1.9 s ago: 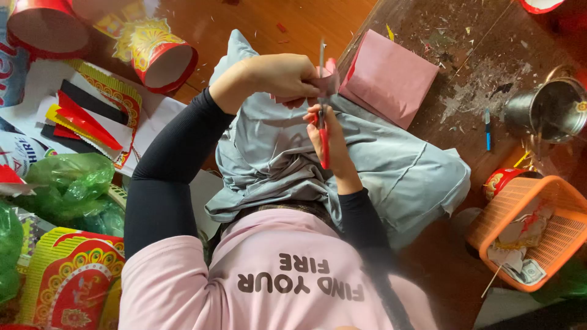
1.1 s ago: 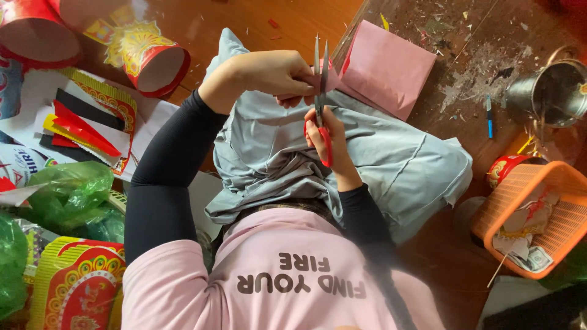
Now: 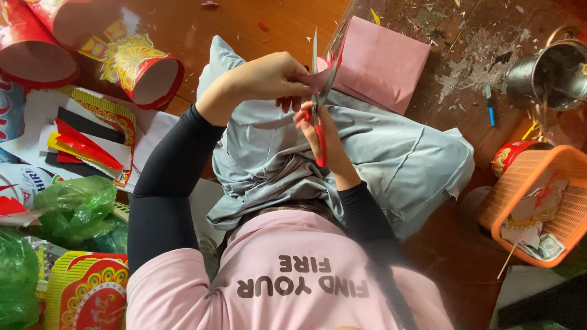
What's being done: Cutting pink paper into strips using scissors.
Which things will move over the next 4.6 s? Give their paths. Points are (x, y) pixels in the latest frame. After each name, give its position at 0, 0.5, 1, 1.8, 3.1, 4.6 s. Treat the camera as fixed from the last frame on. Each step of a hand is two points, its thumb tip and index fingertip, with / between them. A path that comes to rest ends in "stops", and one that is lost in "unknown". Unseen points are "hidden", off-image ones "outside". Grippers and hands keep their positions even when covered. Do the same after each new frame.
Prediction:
red-handled scissors: (317, 104) (317, 104) (320, 103) (323, 101) (319, 99) (378, 108)
pink paper strip: (317, 79) (316, 78) (319, 75) (328, 78) (340, 67) hidden
left hand: (309, 91)/(307, 100) (312, 90)/(306, 100) (311, 79)/(308, 81) (318, 78)/(319, 78) (321, 70)/(318, 71) (354, 60)/(343, 61)
right hand: (302, 121)/(302, 111) (302, 121)/(304, 111) (306, 119)/(307, 108) (309, 116)/(310, 115) (305, 114)/(304, 106) (369, 114)/(369, 114)

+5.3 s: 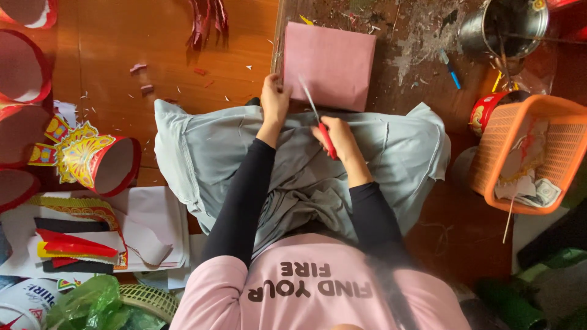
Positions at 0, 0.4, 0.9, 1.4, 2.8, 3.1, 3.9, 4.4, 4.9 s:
red-handled scissors: (318, 119) (316, 108) (322, 103) (327, 100) (297, 105) (295, 109) (288, 114) (287, 124) (286, 116)
folded pink paper stack: (328, 67) (328, 65) (331, 56) (315, 27) (325, 46) (322, 48) (307, 67) (300, 77) (309, 84)
left hand: (291, 87)/(278, 76) (291, 85)/(280, 72) (289, 78)/(284, 68) (267, 58)/(266, 45) (289, 82)/(289, 68) (287, 82)/(284, 64) (269, 62)/(267, 70) (259, 54)/(257, 64) (266, 60)/(265, 69)
right hand: (312, 131)/(319, 137) (312, 117)/(319, 116) (317, 112)/(325, 113) (318, 118)/(319, 101) (293, 108)/(286, 117) (289, 114)/(290, 123) (284, 117)/(285, 130) (281, 131)/(286, 141) (280, 118)/(280, 128)

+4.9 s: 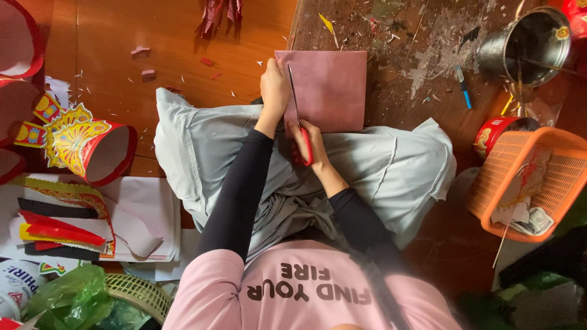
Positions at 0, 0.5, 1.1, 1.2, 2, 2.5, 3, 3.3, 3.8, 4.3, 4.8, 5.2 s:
red-handled scissors: (297, 119) (301, 105) (279, 125) (258, 134) (190, 133) (224, 146) (233, 153) (238, 147) (235, 146) stops
folded pink paper stack: (325, 90) (311, 82) stops
pink paper strip: hidden (290, 93) (232, 94) (218, 105) (119, 130) (189, 150) (209, 143) (211, 148) (213, 145) (215, 137) (218, 140) (220, 139)
left hand: (281, 58)/(278, 67) (287, 58)/(286, 68) (228, 74)/(238, 78) (209, 99)/(218, 104) (119, 127)/(129, 128) (193, 155)/(202, 159) (209, 151)/(212, 157) (214, 154)/(217, 167) (211, 154)/(215, 164) (214, 148)/(216, 157) stops
right hand: (292, 121)/(290, 131) (294, 104)/(290, 113) (279, 131)/(276, 126) (258, 153)/(255, 136) (196, 161)/(196, 145) (227, 170)/(226, 163) (232, 174)/(226, 161) (239, 168)/(239, 166) (237, 169)/(235, 166) (231, 173)/(226, 164) stops

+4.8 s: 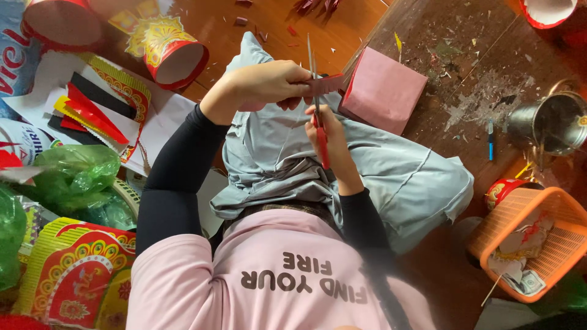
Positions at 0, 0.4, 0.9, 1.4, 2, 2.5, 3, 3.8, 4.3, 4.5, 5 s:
pink paper strip: (321, 86) (323, 87) (326, 90) (324, 89) (328, 85) (334, 85) (333, 82) (331, 81) (328, 82) stops
right hand: (308, 123)/(309, 114) (308, 123)/(310, 114) (310, 123)/(312, 120) (310, 125)/(309, 124) (306, 126)/(307, 115) (310, 123)/(310, 119) (309, 125)/(310, 126) (308, 124)/(308, 117) (307, 124)/(309, 117) (310, 122)/(310, 125) (308, 123)/(306, 121)

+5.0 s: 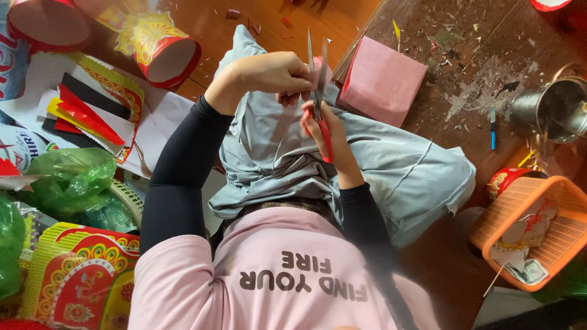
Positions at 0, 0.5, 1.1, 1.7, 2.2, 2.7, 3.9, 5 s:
red-handled scissors: (317, 101) (315, 100) (319, 99) (324, 99) (325, 99) (325, 95) (374, 106) (412, 101)
folded pink paper stack: (384, 81) (384, 81) (384, 81) (384, 81) (384, 81) (384, 81) (384, 81) (402, 70)
pink paper strip: (321, 73) (321, 74) (325, 79) (332, 76) (336, 76) (337, 69) outside outside
left hand: (314, 86)/(301, 99) (309, 88)/(299, 99) (311, 88)/(312, 97) (313, 83)/(315, 89) (321, 78)/(318, 82) (324, 71)/(321, 72) (271, 8)/outside (352, 70)/(351, 69)
right hand: (306, 117)/(303, 115) (304, 117)/(305, 108) (307, 117)/(308, 113) (310, 114)/(310, 116) (312, 113)/(312, 115) (313, 108)/(312, 110) (363, 113)/(363, 118) (399, 102)/(401, 107)

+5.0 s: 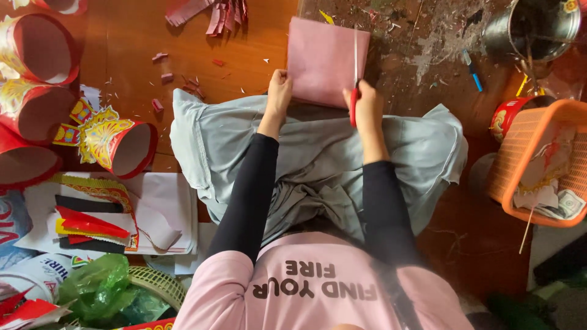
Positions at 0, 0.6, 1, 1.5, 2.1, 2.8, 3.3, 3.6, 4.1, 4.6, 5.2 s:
red-handled scissors: (355, 82) (356, 86) (330, 143) (319, 111) (317, 119) (313, 118) (315, 108) (309, 109) (309, 100) (282, 101) (188, 152)
folded pink paper stack: (327, 62) (328, 58) (338, 55) (344, 54) (340, 57) (335, 72) (340, 76) (335, 84) (336, 78) stops
pink paper strip: hidden hidden hidden hidden hidden hidden hidden hidden (300, 88) (236, 62) (126, 143)
left hand: (291, 75)/(291, 74) (301, 83)/(299, 65) (308, 84)/(305, 69) (307, 84)/(311, 68) (301, 59)/(297, 60) (299, 58)/(296, 68) (301, 57)/(301, 62) (296, 45)/(293, 56) (298, 53)/(297, 61) (234, 57)/(243, 59) (127, 144)/(138, 145)
right hand: (343, 90)/(348, 93) (343, 95)/(352, 93) (336, 139)/(318, 148) (320, 113)/(310, 125) (310, 123)/(310, 132) (308, 118)/(306, 133) (308, 109)/(304, 119) (304, 112)/(301, 123) (304, 104)/(298, 107) (277, 120)/(277, 116) (195, 175)/(187, 159)

